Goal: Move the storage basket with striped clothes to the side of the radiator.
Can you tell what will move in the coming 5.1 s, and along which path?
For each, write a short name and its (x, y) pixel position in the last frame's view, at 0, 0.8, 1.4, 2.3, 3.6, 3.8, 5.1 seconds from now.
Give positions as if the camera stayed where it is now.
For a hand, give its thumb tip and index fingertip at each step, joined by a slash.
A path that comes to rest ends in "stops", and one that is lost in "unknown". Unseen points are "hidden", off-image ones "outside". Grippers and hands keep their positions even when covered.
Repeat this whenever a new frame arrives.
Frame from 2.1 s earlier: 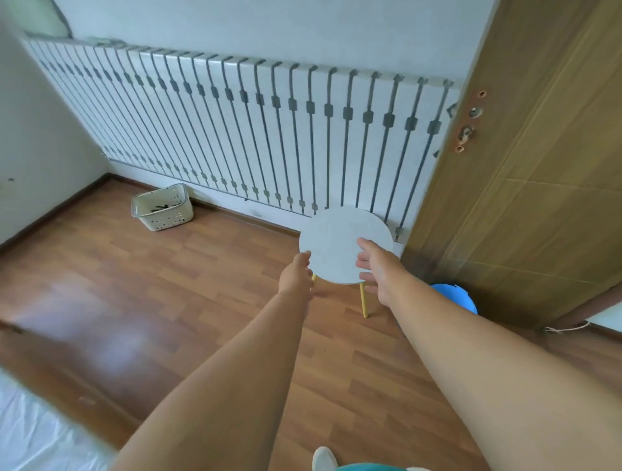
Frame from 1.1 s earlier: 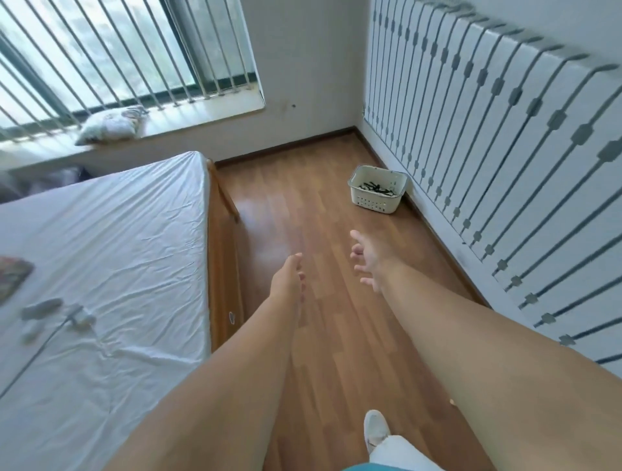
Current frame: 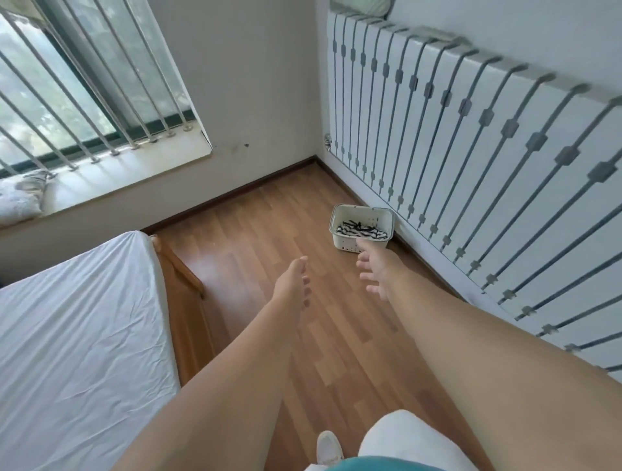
white basket with striped clothes: (362, 228) (362, 228) (362, 228) (362, 228) (359, 229) (358, 232) (400, 241)
left hand: (307, 259)/(311, 269) (304, 161)/(307, 172) (317, 124)/(316, 137) (345, 135)/(344, 138) (358, 207)/(361, 202) (359, 213)/(364, 207) (393, 185)/(405, 188)
right hand: (355, 240)/(352, 259) (340, 141)/(338, 160) (356, 114)/(354, 130) (380, 148)/(373, 164) (362, 226)/(359, 236) (365, 229)/(363, 240) (377, 221)/(378, 238)

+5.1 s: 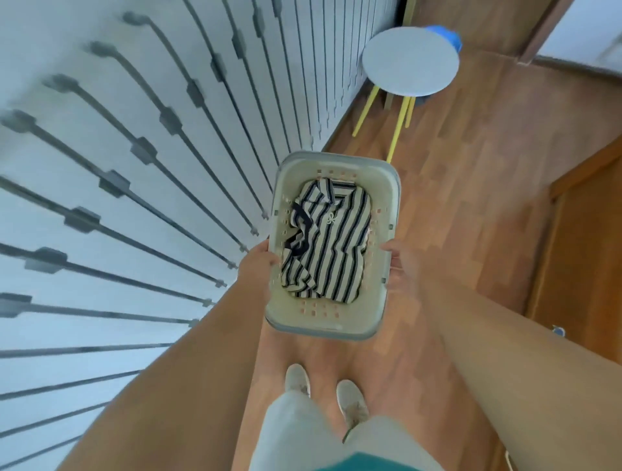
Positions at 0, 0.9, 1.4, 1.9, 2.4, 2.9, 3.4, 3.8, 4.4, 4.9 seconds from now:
white basket with striped clothes: (330, 245) (445, 132) (566, 102) outside outside outside outside outside outside outside
left hand: (277, 266)/(285, 243) (405, 102)/(415, 91) (531, 71)/(528, 67) (606, 34)/(589, 46) outside outside outside outside outside outside
right hand: (377, 247)/(378, 248) (510, 120)/(505, 133) outside outside outside outside outside outside outside outside

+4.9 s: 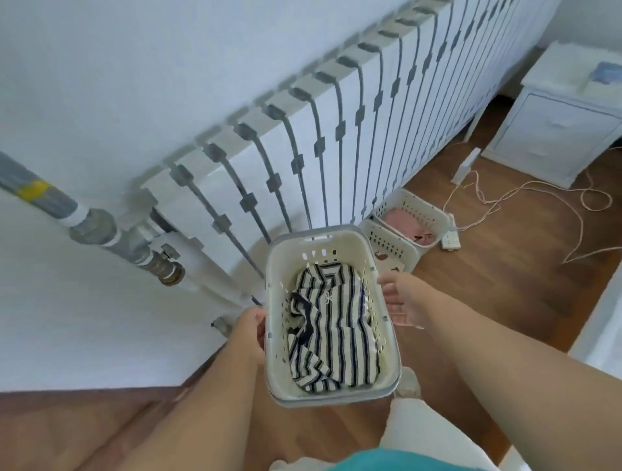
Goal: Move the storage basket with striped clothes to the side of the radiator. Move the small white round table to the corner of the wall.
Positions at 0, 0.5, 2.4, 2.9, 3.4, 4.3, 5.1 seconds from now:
white basket with striped clothes: (330, 317) (371, 277) (346, 286) (345, 289) (345, 289) (345, 289) hidden
left hand: (273, 321)/(272, 320) (320, 290)/(320, 290) (329, 303)/(330, 300) unknown
right hand: (374, 285)/(373, 297) (406, 237)/(405, 248) (357, 264)/(357, 265) (350, 245)/(351, 248) (323, 227)/(321, 234) (214, 334)/(227, 335) outside

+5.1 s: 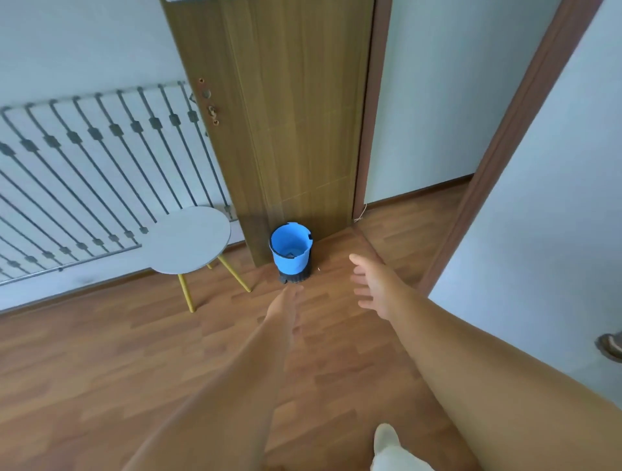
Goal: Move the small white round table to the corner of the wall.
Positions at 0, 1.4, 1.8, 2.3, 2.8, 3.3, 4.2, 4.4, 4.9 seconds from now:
small white round table: (187, 239) (187, 239) (187, 239) (187, 239) (189, 236) (198, 249) (85, 269) (35, 286) outside
left hand: (301, 284)/(302, 293) (181, 205)/(186, 216) (153, 202)/(157, 213) (143, 195)/(145, 206) (152, 232)/(147, 244) (157, 253)/(159, 259) (28, 292)/(35, 311) outside outside
right hand: (348, 257)/(350, 271) (222, 170)/(227, 185) (194, 165)/(198, 180) (172, 162)/(177, 173) (188, 185)/(194, 194) (201, 204)/(212, 210) (66, 203)/(75, 209) (14, 215)/(21, 221) outside

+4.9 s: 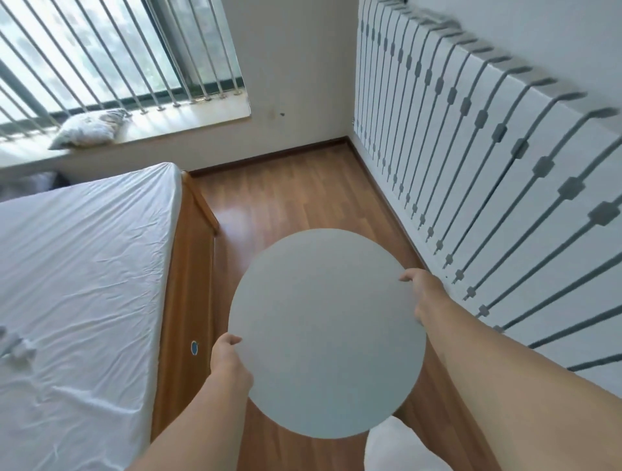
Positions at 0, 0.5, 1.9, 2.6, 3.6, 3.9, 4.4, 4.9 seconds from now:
small white round table: (328, 333) (329, 239) (300, 120) (303, 86) (314, 81) (318, 89) (326, 99) (326, 97)
left hand: (246, 340)/(248, 336) (261, 244)/(263, 247) (258, 111)/(258, 116) (268, 74)/(267, 76) (292, 68)/(289, 68) (297, 74)/(297, 74) (309, 83)/(310, 83) (314, 84)/(314, 84)
right hand: (397, 281)/(395, 279) (375, 183)/(372, 188) (333, 86)/(338, 95) (332, 61)/(336, 69) (338, 76)/(340, 76) (341, 86)/(344, 90) (345, 101)/(349, 105) (343, 99)/(349, 106)

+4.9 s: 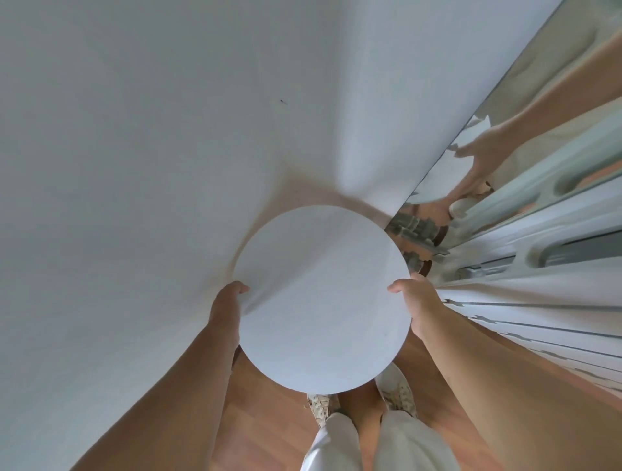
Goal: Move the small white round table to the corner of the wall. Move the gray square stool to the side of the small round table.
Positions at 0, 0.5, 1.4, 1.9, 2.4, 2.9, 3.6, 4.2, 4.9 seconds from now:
left hand: (248, 289)/(249, 288) (256, 319)/(260, 315) unknown
right hand: (392, 290)/(403, 277) (339, 268)/(355, 259) unknown

